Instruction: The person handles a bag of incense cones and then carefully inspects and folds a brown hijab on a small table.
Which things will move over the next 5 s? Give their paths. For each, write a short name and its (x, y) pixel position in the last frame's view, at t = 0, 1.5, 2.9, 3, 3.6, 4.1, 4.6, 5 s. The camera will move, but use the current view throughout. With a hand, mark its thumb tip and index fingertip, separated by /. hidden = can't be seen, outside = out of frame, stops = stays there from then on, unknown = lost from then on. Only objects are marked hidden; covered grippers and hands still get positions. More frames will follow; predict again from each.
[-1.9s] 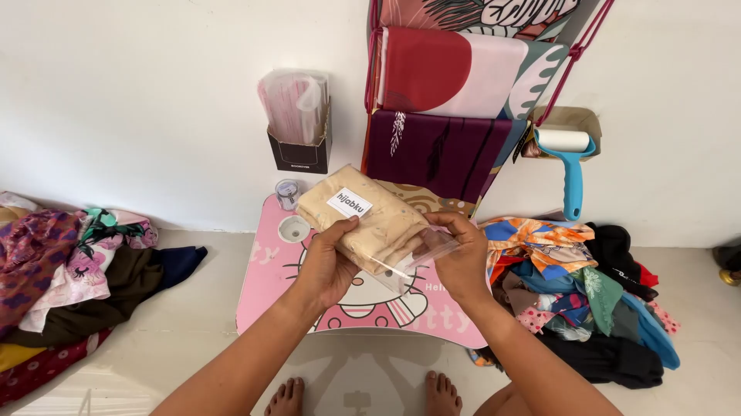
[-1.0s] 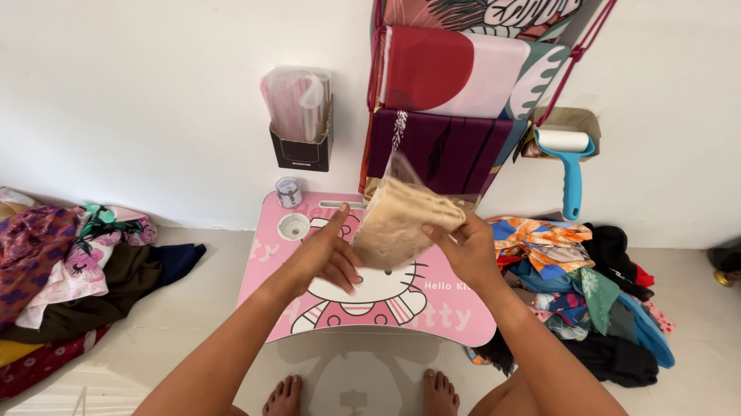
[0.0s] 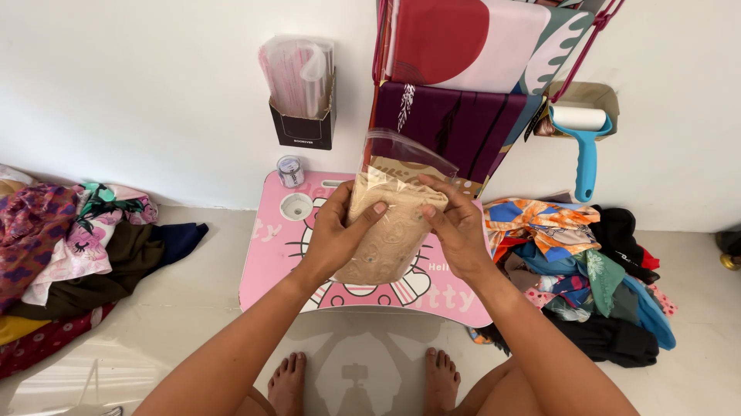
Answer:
beige hijab in clear plastic bag: (391, 225) (397, 232) (384, 241) (384, 242) (387, 246) (394, 255) (395, 211) (384, 252)
left hand: (385, 206)/(378, 185) (386, 206)/(375, 188) (380, 215)/(373, 195) (380, 218)/(373, 199) (366, 222)/(363, 214) (363, 237)/(362, 223) (366, 214)/(362, 207) (357, 217)/(355, 210)
right hand: (419, 202)/(419, 177) (422, 207)/(422, 198) (429, 214)/(428, 200) (428, 213)/(425, 203) (415, 219)/(411, 212) (418, 226)/(417, 215) (424, 212)/(424, 204) (420, 218)/(419, 210)

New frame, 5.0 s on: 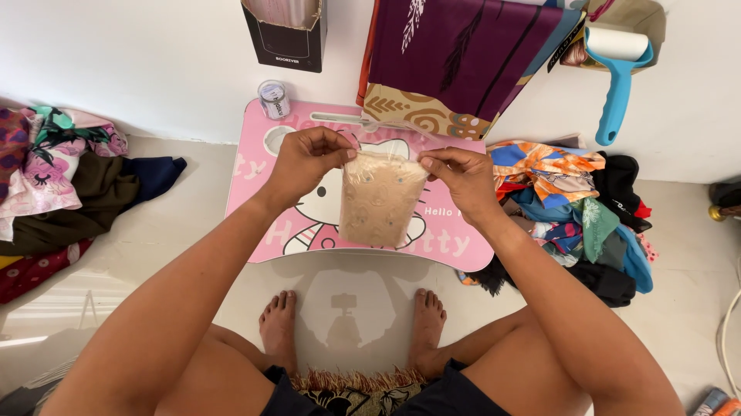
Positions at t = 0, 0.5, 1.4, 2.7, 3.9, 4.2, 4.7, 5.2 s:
beige hijab in clear plastic bag: (381, 198) (379, 212) (371, 197) (371, 193) (367, 197) stops
left hand: (351, 157)/(349, 148) (348, 162)/(345, 151) (340, 165)/(339, 150) (337, 156)/(336, 147) (329, 165)/(335, 157) (328, 162)/(333, 158) (339, 174)/(344, 150) (336, 186)/(339, 166)
right hand: (422, 161)/(423, 152) (422, 164)/(422, 155) (414, 174)/(414, 164) (412, 164)/(415, 158) (416, 176)/(413, 173) (414, 174)/(415, 181) (399, 181)/(404, 162) (402, 186)/(400, 166)

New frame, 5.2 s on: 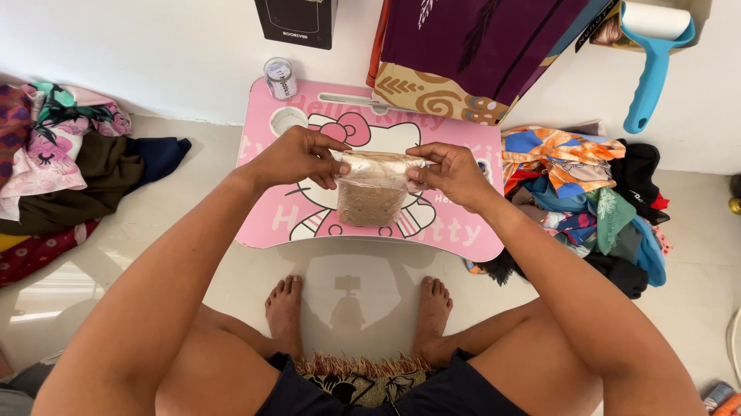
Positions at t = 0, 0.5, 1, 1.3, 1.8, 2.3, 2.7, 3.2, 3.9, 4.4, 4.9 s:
beige hijab in clear plastic bag: (374, 188) (385, 153) (374, 166) (374, 177) (369, 181) (370, 186) (373, 190) (373, 190) (367, 178) (381, 179) (385, 179)
left hand: (343, 172)/(346, 151) (342, 163)/(349, 142) (341, 199)/(349, 195) (332, 230)/(345, 214) (379, 174)/(373, 145) (377, 194)/(370, 158) (379, 195)/(371, 162) (351, 172)/(337, 139) (356, 159)/(336, 145) (364, 168)/(357, 146) (356, 151)/(352, 144)
right hand: (411, 173)/(409, 152) (412, 168)/(414, 143) (405, 196)/(394, 192) (411, 217)/(391, 209) (365, 173)/(373, 145) (360, 193)/(370, 158) (364, 195)/(371, 162) (380, 206)/(389, 207) (385, 182)/(398, 156) (413, 162)/(416, 150) (420, 160)/(423, 150)

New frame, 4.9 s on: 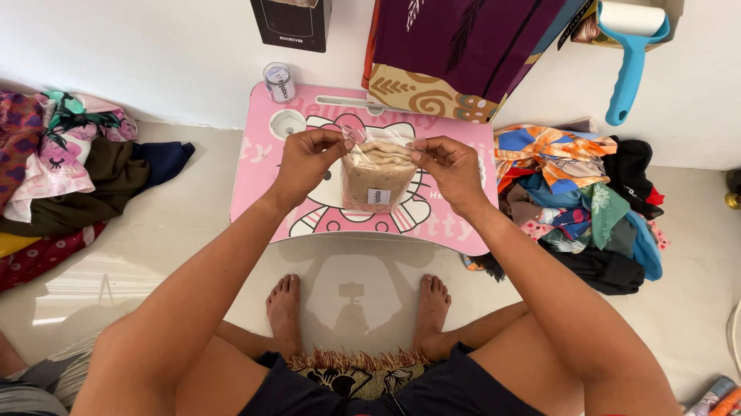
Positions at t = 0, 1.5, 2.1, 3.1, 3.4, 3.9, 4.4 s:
left hand: (350, 147)/(346, 140) (352, 146)/(351, 137) (354, 146)/(353, 140) (344, 147)/(338, 138) (344, 150)/(340, 148) (345, 152)/(342, 149) (344, 156)/(342, 155)
right hand: (412, 155)/(414, 145) (424, 154)/(427, 147) (424, 152)/(430, 147) (425, 155)/(418, 149) (424, 164)/(411, 157) (401, 189)/(408, 165) (399, 191)/(408, 168)

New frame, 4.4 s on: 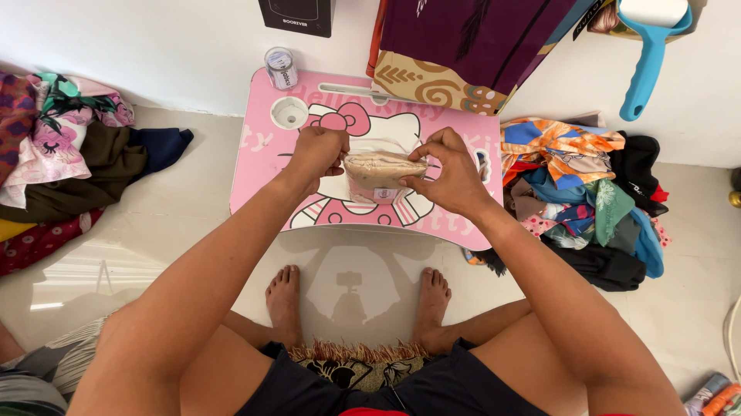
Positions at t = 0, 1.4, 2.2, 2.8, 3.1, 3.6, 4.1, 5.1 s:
beige hijab in clear plastic bag: (382, 172) (372, 185) stops
left hand: (347, 147)/(345, 146) (367, 142)/(355, 158) (355, 137)/(330, 136) (373, 180)/(359, 145) (373, 181)/(359, 146) (372, 182)/(358, 146) stops
right hand: (404, 183)/(414, 160) (394, 143)/(399, 163) (405, 143)/(425, 152) (357, 164)/(358, 142) (357, 164)/(362, 143) (357, 167)/(363, 143) stops

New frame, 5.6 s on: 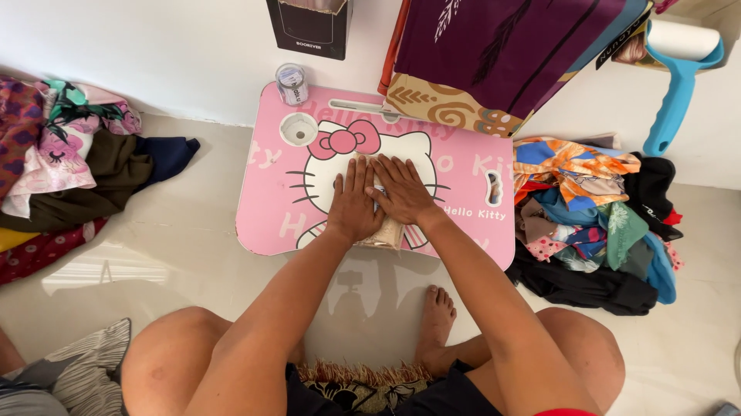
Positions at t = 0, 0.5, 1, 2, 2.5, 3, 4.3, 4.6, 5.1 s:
beige hijab in clear plastic bag: (380, 205) (380, 202) (379, 201) (380, 202) (381, 203) (380, 200) (482, 199) (557, 208) (698, 263)
left hand: (382, 205)/(369, 167) (377, 203)/(369, 165) (379, 206)/(369, 165) (398, 230)/(371, 164) (399, 232)/(370, 165) (396, 230)/(370, 163) (479, 150)/(465, 118) (538, 150)/(519, 144) (733, 203)/(700, 189)
right hand: (367, 190)/(375, 163) (358, 187)/(372, 160) (359, 183)/(373, 160) (365, 182)/(373, 158) (362, 185)/(372, 158) (378, 174)/(396, 144) (527, 158)/(535, 161) (620, 181)/(627, 176) outside

